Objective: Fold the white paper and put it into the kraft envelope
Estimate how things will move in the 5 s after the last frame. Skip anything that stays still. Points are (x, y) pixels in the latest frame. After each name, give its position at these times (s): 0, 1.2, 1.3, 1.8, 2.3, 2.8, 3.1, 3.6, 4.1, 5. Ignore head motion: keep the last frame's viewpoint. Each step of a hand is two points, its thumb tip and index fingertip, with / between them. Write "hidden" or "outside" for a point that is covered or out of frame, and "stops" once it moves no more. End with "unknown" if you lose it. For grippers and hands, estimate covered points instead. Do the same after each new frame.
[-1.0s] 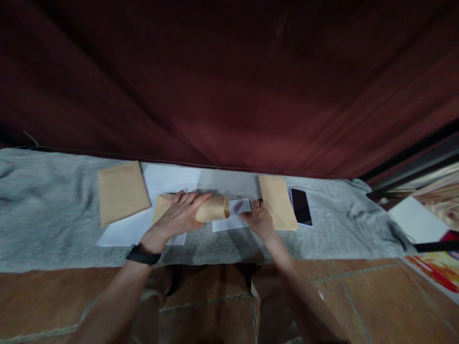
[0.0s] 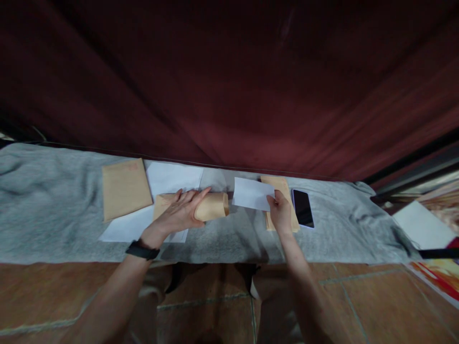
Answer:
kraft envelope: (191, 207) (197, 206) (199, 206) (205, 207) (207, 206) (207, 205) (210, 202) (235, 186) (229, 187) (230, 202)
folded white paper: (254, 194) (238, 206) (238, 207) (245, 206) hidden hidden hidden hidden hidden hidden
left hand: (202, 221)/(209, 189) (210, 222)/(216, 189) (211, 223)/(217, 189) (216, 223)/(224, 192) (218, 223)/(226, 192) (219, 221)/(226, 191) (219, 219)/(227, 191) (235, 207)/(226, 196) (237, 214)/(231, 204) (216, 210)/(215, 207)
right hand: (267, 198)/(266, 198) (249, 208)/(250, 213) (247, 209)/(248, 214) (238, 206)/(241, 218) (236, 210)/(234, 213) (239, 207)/(242, 205) (238, 205)/(240, 207) (248, 205)/(247, 205) (244, 209)/(246, 208) (228, 217)/(229, 202)

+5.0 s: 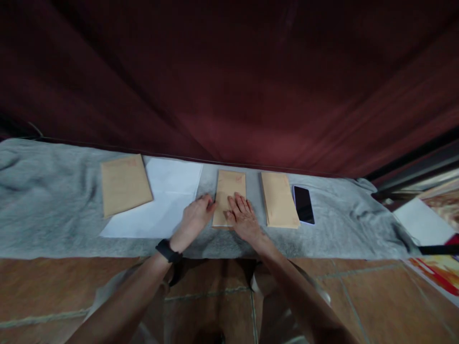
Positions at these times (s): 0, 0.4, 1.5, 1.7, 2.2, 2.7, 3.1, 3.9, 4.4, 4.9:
left hand: (216, 206)/(215, 203) (236, 197)/(238, 185) (244, 230)/(244, 215) (246, 233)/(242, 217) (247, 236)/(247, 217) (247, 235)/(246, 218) (245, 238)/(246, 223) (224, 199)/(229, 191) (231, 197)/(231, 185) (228, 207)/(230, 193)
right hand: (228, 213)/(230, 199) (229, 216)/(230, 203) (227, 206)/(221, 201) (223, 206)/(216, 199) (221, 185)/(218, 177) (224, 193)/(221, 185) (230, 212)/(224, 206) (236, 223)/(227, 218) (234, 232)/(226, 218) (235, 229)/(225, 218)

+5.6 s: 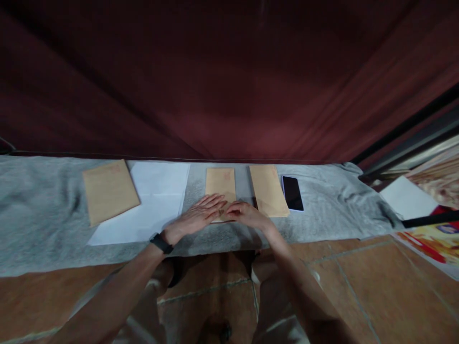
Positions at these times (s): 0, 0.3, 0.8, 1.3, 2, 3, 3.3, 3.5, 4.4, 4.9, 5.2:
left hand: (219, 214)/(226, 203) (224, 205)/(232, 196) (233, 187)/(234, 176) (230, 196)/(233, 185) (230, 228)/(232, 208) (218, 218)/(225, 205) (213, 218)/(221, 203) (212, 218)/(220, 202) (228, 226)/(230, 205) (232, 239)/(229, 212) (231, 238)/(229, 214)
right hand: (227, 216)/(223, 218) (227, 217)/(226, 222) (226, 218)/(226, 221) (228, 217)/(229, 221) (229, 219)/(230, 223) (231, 212)/(227, 212) (210, 227)/(214, 208) (210, 230)/(214, 210) (227, 220)/(227, 202) (230, 215)/(227, 201) (220, 218)/(219, 200)

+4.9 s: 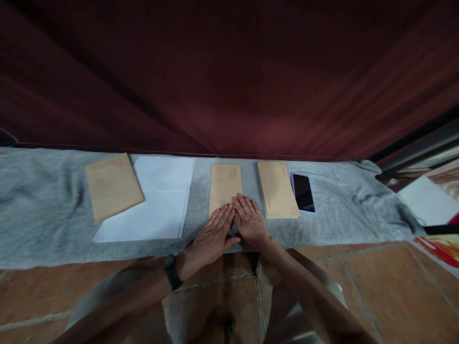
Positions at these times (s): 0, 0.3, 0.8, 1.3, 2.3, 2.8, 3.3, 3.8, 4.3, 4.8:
left hand: (240, 240)/(236, 211) (237, 239)/(236, 213) (227, 229)/(232, 214) (218, 218)/(222, 201) (234, 230)/(236, 211) (228, 226)/(234, 213) (222, 217)/(226, 201) (214, 210)/(215, 194) (228, 194)/(228, 180) (229, 189)/(229, 177)
right hand: (237, 214)/(234, 200) (227, 217)/(226, 198) (225, 220)/(224, 203) (229, 216)/(228, 201) (240, 208)/(236, 194) (223, 218)/(222, 201) (229, 213)/(228, 198) (232, 213)/(232, 197) stops

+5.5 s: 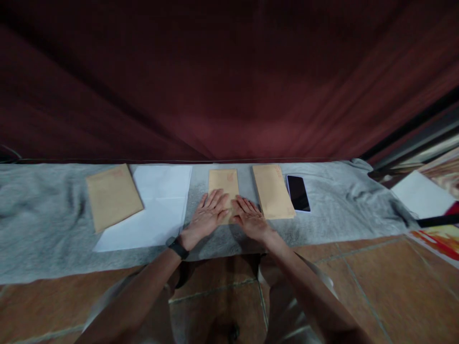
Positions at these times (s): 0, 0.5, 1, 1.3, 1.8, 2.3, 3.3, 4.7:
kraft envelope: (224, 196) (224, 196) (223, 192) (223, 193) (238, 181) (220, 186) (224, 201) (224, 202)
left hand: (226, 211)/(228, 196) (215, 204)/(210, 190) (221, 217)/(215, 194) (220, 216)/(216, 194) (216, 196)/(221, 196) (220, 210)/(219, 202) (215, 221)/(212, 209) (228, 192)/(234, 184)
right hand: (235, 218)/(233, 203) (233, 220)/(228, 204) (228, 221)/(222, 204) (224, 222)/(218, 206) (239, 198)/(233, 194) (224, 213)/(222, 221) (217, 219)/(219, 202) (226, 213)/(222, 202)

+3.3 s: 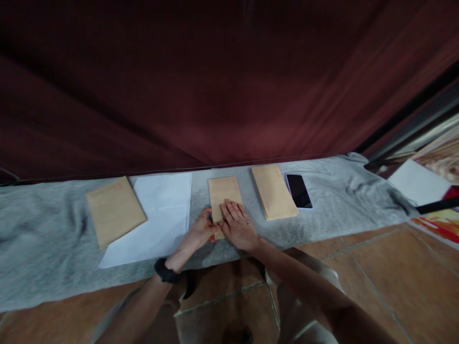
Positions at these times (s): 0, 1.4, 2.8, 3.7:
left hand: (219, 225)/(216, 214) (229, 196)/(235, 187) (224, 235)/(226, 219) (228, 256)/(231, 236)
right hand: (221, 223)/(221, 206) (229, 216)/(224, 206) (227, 215)/(227, 202) (238, 227)/(240, 211)

